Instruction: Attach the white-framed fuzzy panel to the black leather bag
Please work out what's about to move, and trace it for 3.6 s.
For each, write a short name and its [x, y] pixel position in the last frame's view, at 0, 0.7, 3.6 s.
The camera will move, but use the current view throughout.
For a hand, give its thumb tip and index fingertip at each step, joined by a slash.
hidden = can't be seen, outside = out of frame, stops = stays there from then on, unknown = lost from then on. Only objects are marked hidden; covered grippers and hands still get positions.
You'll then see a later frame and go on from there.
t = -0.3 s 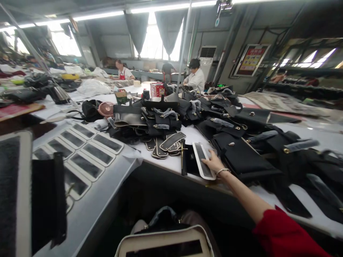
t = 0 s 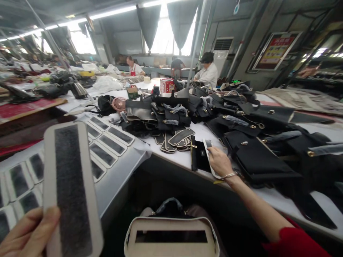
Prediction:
black leather bag with cream-edged base: [171, 237] [171, 237] outside
white-framed fuzzy panel with black zip pocket: hidden [172, 211] [161, 255]

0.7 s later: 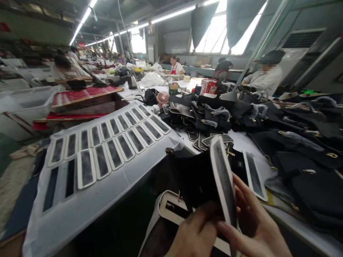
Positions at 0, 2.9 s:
black leather bag with cream-edged base: [169, 228] [174, 236]
white-framed fuzzy panel with black zip pocket: [224, 187] [192, 223]
left hand: [232, 254]/[232, 219] [172, 235]/[178, 232]

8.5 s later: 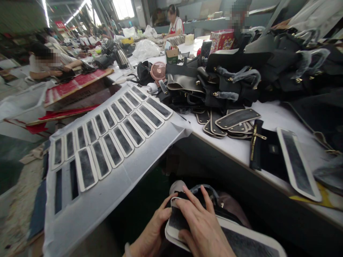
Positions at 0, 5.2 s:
black leather bag with cream-edged base: [198, 237] [227, 245]
left hand: [170, 209]/[177, 195] outside
right hand: [195, 230]/[174, 208] outside/[267, 251]

